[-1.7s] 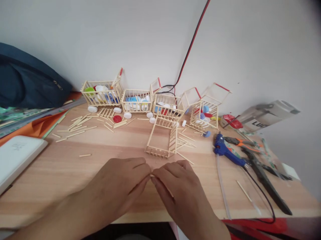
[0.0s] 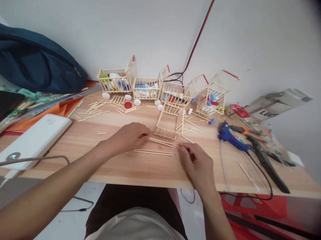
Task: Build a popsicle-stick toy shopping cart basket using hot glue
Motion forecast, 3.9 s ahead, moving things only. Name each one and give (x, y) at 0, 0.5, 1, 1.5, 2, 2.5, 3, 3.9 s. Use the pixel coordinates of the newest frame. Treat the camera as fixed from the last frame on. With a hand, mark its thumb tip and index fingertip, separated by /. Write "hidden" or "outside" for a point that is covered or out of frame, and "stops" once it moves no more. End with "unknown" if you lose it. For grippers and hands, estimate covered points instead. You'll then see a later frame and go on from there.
black pipe cutter: (267, 164) (267, 164) (267, 164) (267, 164) (267, 164) (267, 164) (267, 164) (262, 149)
thin wooden stick: (160, 142) (165, 140) (164, 138) (164, 138) (164, 138) (164, 138) (164, 138) (125, 127)
left hand: (147, 137)/(145, 141) (152, 135)/(150, 139) (153, 134)/(152, 137) (154, 135)/(153, 136) (153, 133)/(153, 137) (153, 133)/(153, 136) (152, 134)/(152, 137) (110, 128)/(112, 130)
right hand: (183, 148)/(179, 147) (182, 147)/(178, 145) (179, 148)/(176, 142) (178, 148)/(176, 141) (178, 149)/(175, 141) (176, 149)/(175, 142) (177, 149)/(176, 140) (247, 151)/(247, 140)

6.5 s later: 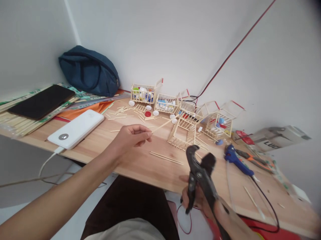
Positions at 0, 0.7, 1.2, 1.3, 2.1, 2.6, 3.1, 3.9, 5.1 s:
black pipe cutter: (202, 179) (177, 161) (178, 162) (178, 162) (173, 163) (146, 147) (144, 143) (147, 144) (147, 143)
thin wooden stick: (160, 127) (171, 140) (171, 145) (172, 146) (170, 146) (151, 129) (147, 131) stops
left hand: (153, 134)/(151, 135) (167, 149)/(164, 145) (170, 151)/(164, 150) (170, 151)/(164, 151) (162, 151)/(164, 152) (137, 138)/(140, 140) (137, 138)/(139, 139) (137, 137)/(140, 142) (138, 137)/(139, 144)
right hand: (204, 196)/(183, 185) (173, 171)/(177, 151) (173, 173)/(176, 155) (174, 173)/(176, 156) (169, 170)/(172, 177) (145, 153)/(151, 161) (145, 147)/(151, 159) (145, 149)/(154, 161) (147, 150)/(156, 160)

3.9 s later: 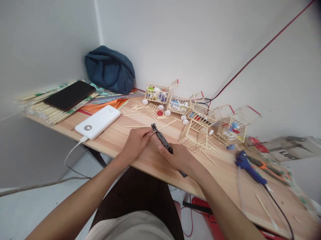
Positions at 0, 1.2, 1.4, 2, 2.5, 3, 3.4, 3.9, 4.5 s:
thin wooden stick: (162, 127) (162, 128) (158, 130) (163, 130) (163, 131) (164, 132) (163, 133) (163, 135) (167, 129)
left hand: (152, 133)/(155, 139) (152, 134)/(153, 140) (147, 126)/(151, 132) (152, 137)/(152, 143) (151, 140)/(149, 143) (152, 140)/(150, 141) (151, 141)/(150, 141) stops
right hand: (160, 146)/(166, 158) (161, 147)/(169, 157) (163, 144)/(172, 158) (164, 147)/(173, 160) (162, 147)/(169, 160) (163, 147)/(169, 160) (163, 148)/(173, 163) (164, 153)/(172, 163) (163, 151)/(173, 162)

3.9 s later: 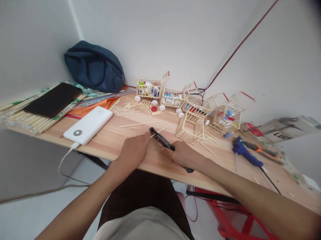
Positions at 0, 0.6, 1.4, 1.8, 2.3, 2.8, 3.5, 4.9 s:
black pipe cutter: (163, 140) (163, 141) (203, 162) (217, 164) (218, 164) (220, 165) (218, 143) (189, 154)
thin wooden stick: (160, 131) (163, 125) (168, 116) (162, 116) (156, 116) (164, 127) (186, 155) (172, 165)
thin wooden stick: (139, 125) (139, 125) (139, 125) (139, 125) (139, 125) (143, 123) (187, 153) hidden
left hand: (147, 140)/(146, 139) (146, 141)/(146, 140) (138, 109)/(139, 112) (170, 120)/(171, 123) (155, 117)/(156, 119) (148, 122)/(149, 124) (179, 157)/(177, 160) (163, 161)/(171, 170)
right hand: (162, 149)/(170, 159) (160, 147)/(171, 158) (201, 167)/(199, 185) (217, 167)/(199, 173) (217, 167)/(200, 171) (220, 168)/(202, 172) (203, 147)/(199, 154) (181, 165)/(182, 171)

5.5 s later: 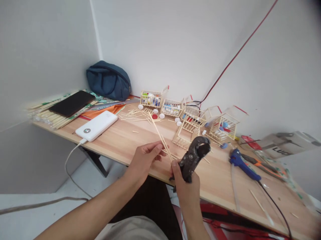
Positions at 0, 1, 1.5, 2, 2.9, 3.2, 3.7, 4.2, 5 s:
black pipe cutter: (192, 160) (180, 162) (176, 159) (171, 159) (171, 157) (173, 151) (168, 143) (167, 145) (173, 155)
thin wooden stick: (165, 148) (152, 157) (152, 160) (147, 158) (147, 155) (149, 148) (147, 140) (152, 144) (149, 156)
thin wooden stick: (160, 135) (161, 145) (162, 149) (158, 147) (157, 146) (157, 138) (145, 127) (151, 134) (158, 144)
left hand: (165, 145)/(167, 144) (165, 148)/(165, 154) (166, 151)/(165, 157) (160, 151)/(160, 156) (162, 148)/(160, 153) (162, 141)/(160, 145) (148, 129)/(149, 129) (154, 135)/(154, 137) (165, 149)/(158, 156)
right hand: (173, 160)/(173, 169) (184, 167)/(175, 173) (178, 165)/(175, 176) (174, 161)/(167, 172) (171, 161)/(174, 175) (168, 158)/(169, 162) (157, 158)/(163, 149) (153, 156)/(161, 153) (175, 159)/(168, 166)

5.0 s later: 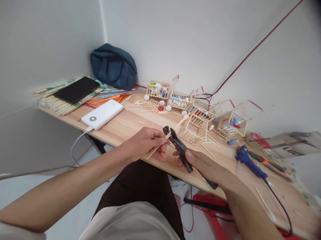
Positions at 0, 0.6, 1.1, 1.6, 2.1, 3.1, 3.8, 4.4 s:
black pipe cutter: (181, 148) (177, 148) (175, 147) (167, 143) (162, 139) stops
thin wooden stick: (157, 147) (153, 148) (151, 147) (142, 144) (141, 140) stops
thin wooden stick: (168, 135) (165, 138) (163, 136) (154, 135) (151, 132) stops
left hand: (175, 141)/(167, 147) (172, 142)/(164, 146) (169, 141)/(163, 145) (159, 139)/(157, 143) (156, 134)/(153, 139) (154, 134)/(151, 140) stops
right hand: (184, 152)/(174, 158) (180, 152)/(174, 160) (177, 150)/(173, 162) (164, 148)/(170, 161) (160, 143)/(167, 158) (157, 142)/(167, 157) (157, 142)/(167, 157) (158, 145)/(170, 154)

